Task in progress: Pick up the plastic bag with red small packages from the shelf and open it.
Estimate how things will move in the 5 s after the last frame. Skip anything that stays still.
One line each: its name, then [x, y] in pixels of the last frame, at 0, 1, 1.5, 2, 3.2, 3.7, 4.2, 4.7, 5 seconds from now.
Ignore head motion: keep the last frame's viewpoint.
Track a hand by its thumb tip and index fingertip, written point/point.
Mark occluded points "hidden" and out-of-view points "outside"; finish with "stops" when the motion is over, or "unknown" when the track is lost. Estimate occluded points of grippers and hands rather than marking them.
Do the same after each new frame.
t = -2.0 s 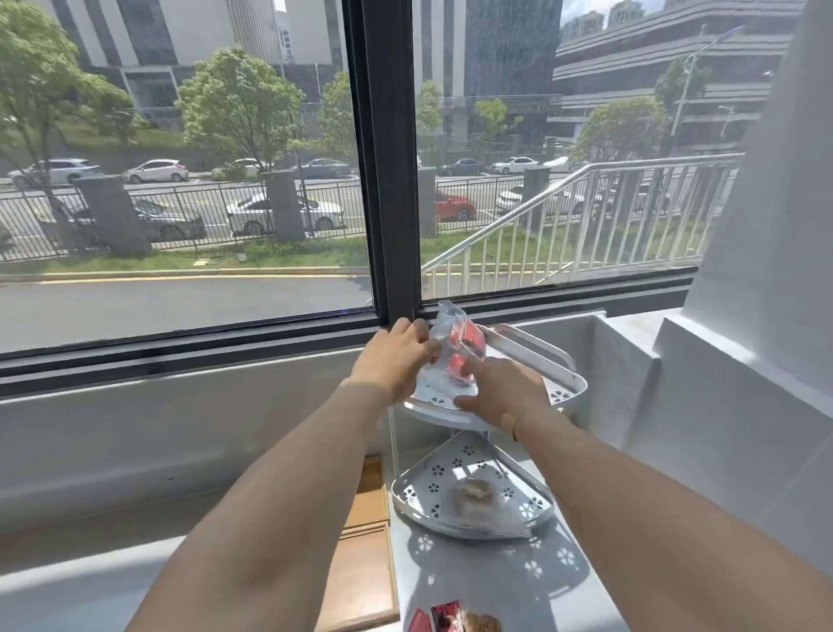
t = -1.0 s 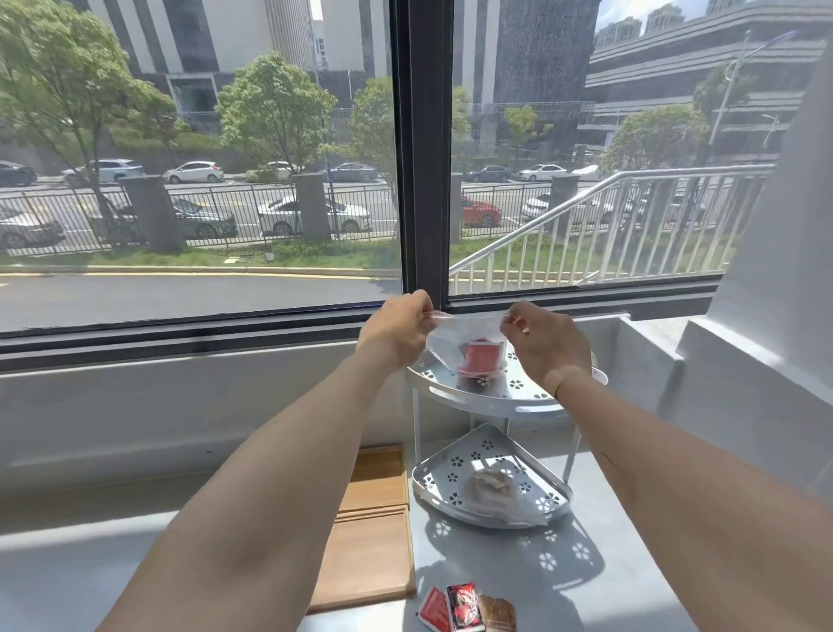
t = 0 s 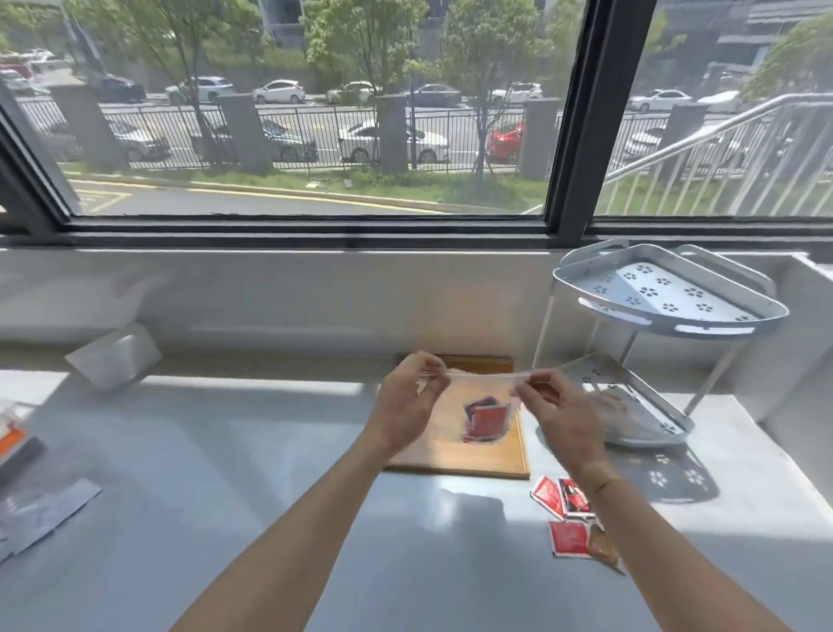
clear zip bag for red packets: [479, 408] [473, 552] [457, 564] [459, 566] [467, 555] [471, 542] [461, 503] [433, 476] [443, 454]
bunch of red packets: [485, 420] [471, 575] hidden hidden hidden [474, 559] [451, 527] [434, 487] [440, 477]
left hand: [444, 379]/[443, 376] [450, 497]/[437, 489] [449, 547]/[457, 560] [456, 550]/[454, 563] [462, 533]/[456, 547] [429, 514]/[418, 524] [436, 484]/[426, 501] [394, 471]/[402, 480] [428, 495]/[442, 491]
right hand: [518, 390]/[520, 389] [490, 538]/[486, 544] [454, 568]/[460, 557] [464, 567]/[464, 569] [471, 536]/[473, 555] [510, 523]/[534, 534] [485, 478]/[484, 464] [427, 445]/[429, 449] [445, 419]/[443, 421]

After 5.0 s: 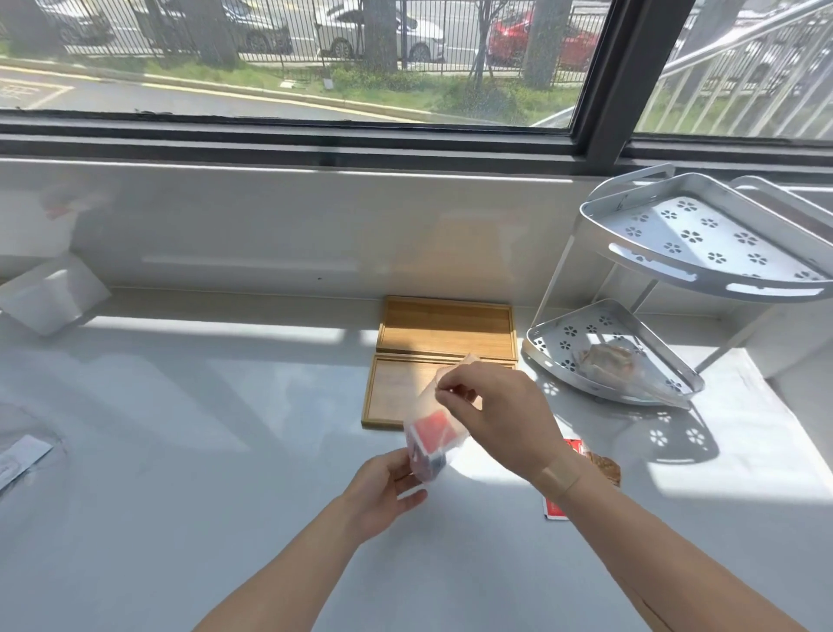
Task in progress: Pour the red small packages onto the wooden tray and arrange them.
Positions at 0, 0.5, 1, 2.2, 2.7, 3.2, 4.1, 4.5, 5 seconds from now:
clear zip bag for red packets: [436, 424] [434, 387] [440, 377] [390, 347] [408, 355] [531, 442] outside outside outside
bunch of red packets: [431, 442] [410, 406] [439, 401] [447, 396] [427, 384] stops
left hand: [417, 461]/[434, 456] [373, 391]/[379, 396] [394, 339]/[399, 343] [365, 295]/[369, 301] [347, 327]/[350, 329] [455, 415]/[456, 412] [810, 581]/[805, 584] outside [819, 583]/[818, 563]
right hand: [442, 393]/[439, 394] [490, 380]/[495, 383] [490, 399]/[492, 400] [409, 386]/[409, 387] [464, 370]/[466, 374] [588, 455]/[598, 439] outside outside outside

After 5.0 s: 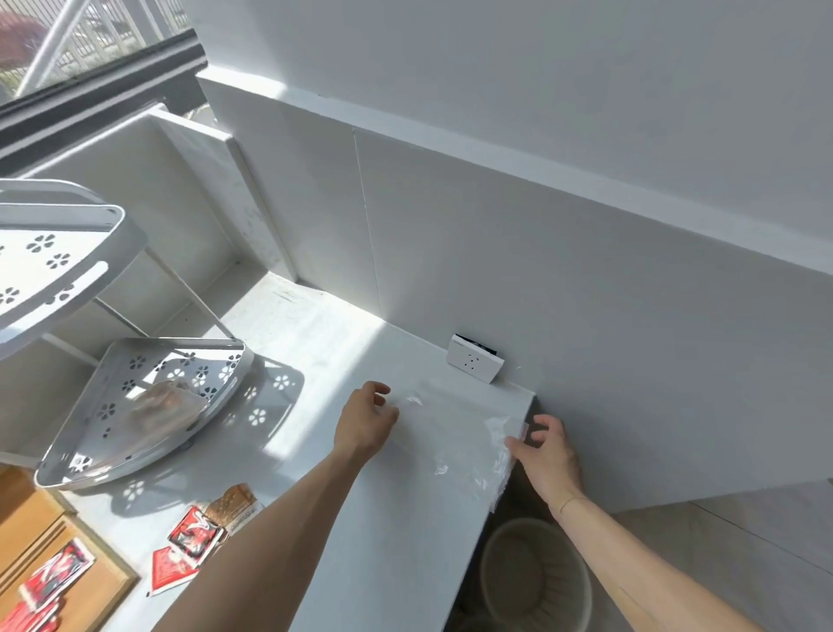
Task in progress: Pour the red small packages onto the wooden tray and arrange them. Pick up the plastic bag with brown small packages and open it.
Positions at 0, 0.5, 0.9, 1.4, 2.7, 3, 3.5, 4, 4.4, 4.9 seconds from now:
clear zip bag for brown packets: [163, 410] [163, 410] [163, 410] [163, 410] [81, 473] outside outside outside outside outside
bunch of brown packets: [163, 407] [163, 407] [163, 407] [163, 407] [112, 476] outside outside outside hidden hidden
left hand: [391, 408]/[387, 391] [331, 481]/[322, 463] [178, 550]/[163, 532] [108, 494]/[82, 467] outside outside outside outside outside outside
right hand: [507, 439]/[531, 421] [407, 446]/[408, 431] [273, 451]/[270, 431] [183, 434]/[161, 409] [53, 445]/[59, 446] outside outside outside outside outside

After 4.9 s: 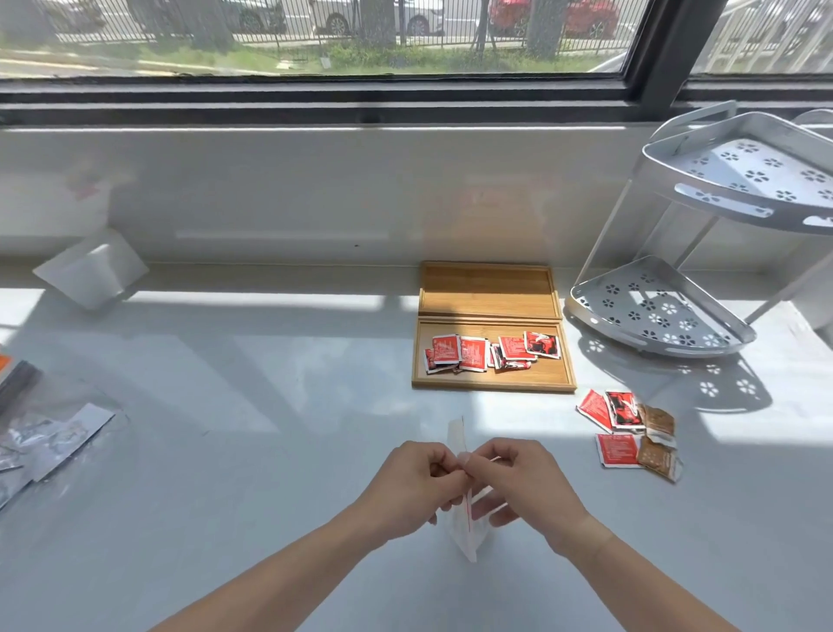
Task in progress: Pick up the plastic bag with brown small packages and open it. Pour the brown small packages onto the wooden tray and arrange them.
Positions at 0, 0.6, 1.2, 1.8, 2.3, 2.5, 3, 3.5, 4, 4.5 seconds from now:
clear zip bag for brown packets: [465, 495] [467, 493] [470, 500] [468, 482] [466, 453] [450, 447] [457, 391] [458, 308] [469, 274] [470, 254]
bunch of brown packets: hidden hidden hidden [463, 486] [458, 475] [443, 461] [456, 418] [434, 337] [436, 295] [457, 282]
left hand: [468, 473]/[462, 489] [468, 468]/[466, 486] [466, 476]/[459, 490] [429, 449]/[414, 462] [443, 421]/[432, 439] [447, 399]/[444, 418] [417, 405]/[429, 414] [409, 331]/[415, 341] [420, 261]/[426, 264] [448, 207]/[449, 219]
right hand: [463, 454]/[466, 476] [472, 463]/[468, 474] [479, 482]/[484, 496] [530, 461]/[544, 465] [513, 399]/[517, 394] [447, 416]/[451, 399] [452, 341]/[444, 344] [501, 270]/[504, 270] [522, 273]/[520, 279] [511, 289]/[507, 290]

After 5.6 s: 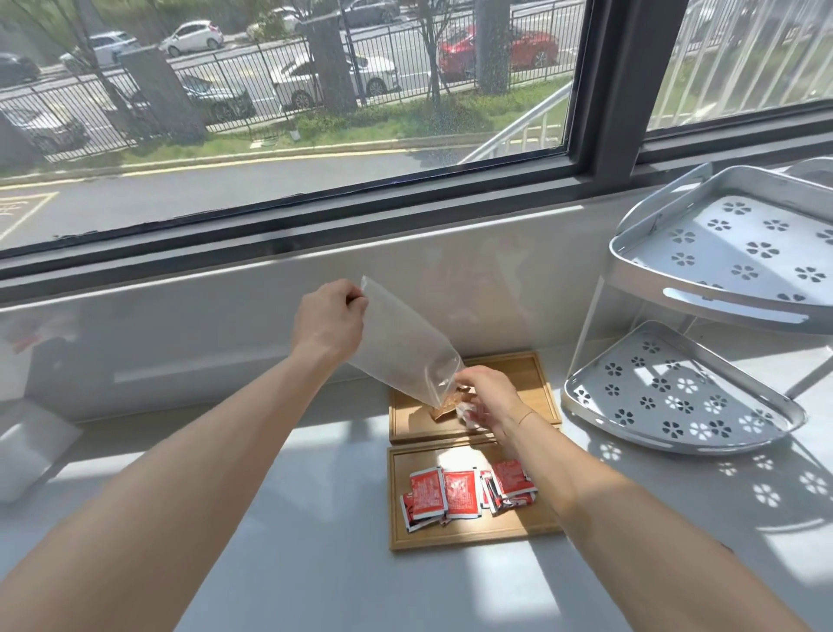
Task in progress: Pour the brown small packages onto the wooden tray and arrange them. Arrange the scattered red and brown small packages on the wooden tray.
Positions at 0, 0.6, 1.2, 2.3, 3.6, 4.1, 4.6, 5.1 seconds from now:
clear zip bag for brown packets: [406, 345] [491, 445] outside outside outside stops
brown and white packet: [715, 565] [715, 565] [715, 565] [715, 565] [711, 559] [742, 582] [787, 609] [789, 614]
brown and white packet: [732, 627] [732, 627] [732, 627] [732, 627] [739, 629] outside [703, 562] [698, 572]
left hand: [354, 296]/[360, 301] [417, 438]/[425, 438] [732, 580]/[741, 581] outside outside/[730, 586] outside/[717, 627] [678, 535]/[693, 529] [683, 551]/[690, 541]
right hand: [457, 377]/[453, 378] [560, 461]/[557, 450] outside outside [720, 574]/[701, 532] [758, 604]/[740, 567] [803, 631]/[783, 593] outside/[784, 593]

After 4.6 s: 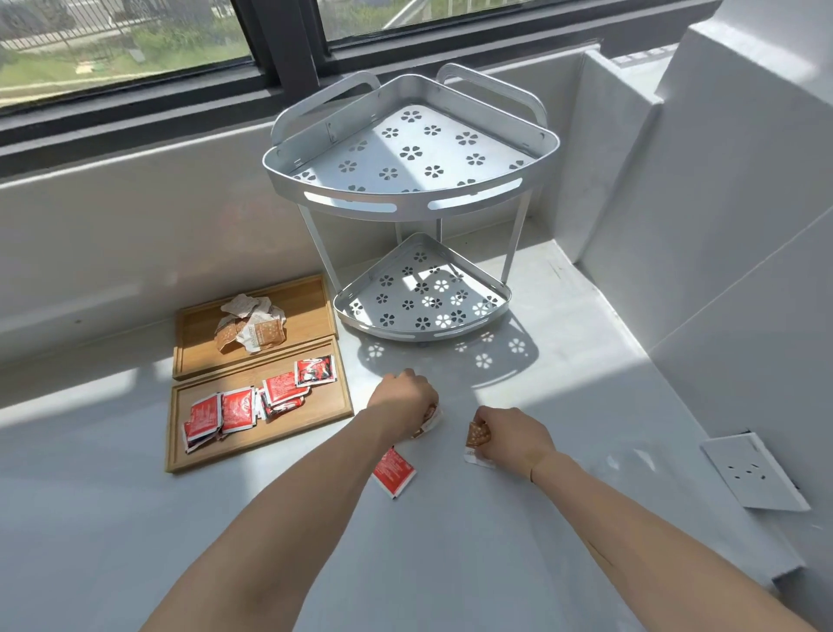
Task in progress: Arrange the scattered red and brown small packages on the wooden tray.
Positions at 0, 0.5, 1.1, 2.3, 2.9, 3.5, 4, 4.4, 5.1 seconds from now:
brown and white packet: [478, 438] [478, 441] [454, 437] [293, 329] [295, 319] stops
brown and white packet: [428, 420] [422, 428] [382, 417] [194, 346] [212, 332] [200, 334] stops
brown and white packet: hidden hidden [379, 440] [196, 369] [195, 357] [195, 347] stops
red and black packet: [389, 436] [389, 436] [389, 436] [389, 436] [389, 436] [389, 436] [389, 436] [377, 447] [377, 459]
red packet: [393, 472] [393, 472] [393, 472] [393, 472] [393, 472] [393, 472] [393, 472] [393, 472] [404, 454]
left hand: [405, 403]/[425, 397] [406, 414]/[418, 407] [388, 424]/[377, 413] [192, 348]/[191, 340] [203, 333]/[199, 321] [200, 378]/[197, 350] [311, 459]/[309, 433] [377, 463]/[363, 426] [368, 460]/[360, 446]
right hand: [477, 449]/[476, 428] [478, 451]/[477, 428] [455, 437]/[454, 431] [286, 325]/[288, 318] [286, 309]/[294, 301] [299, 353]/[306, 340] [395, 449]/[404, 424] [406, 473]/[414, 433] [403, 459]/[415, 432]

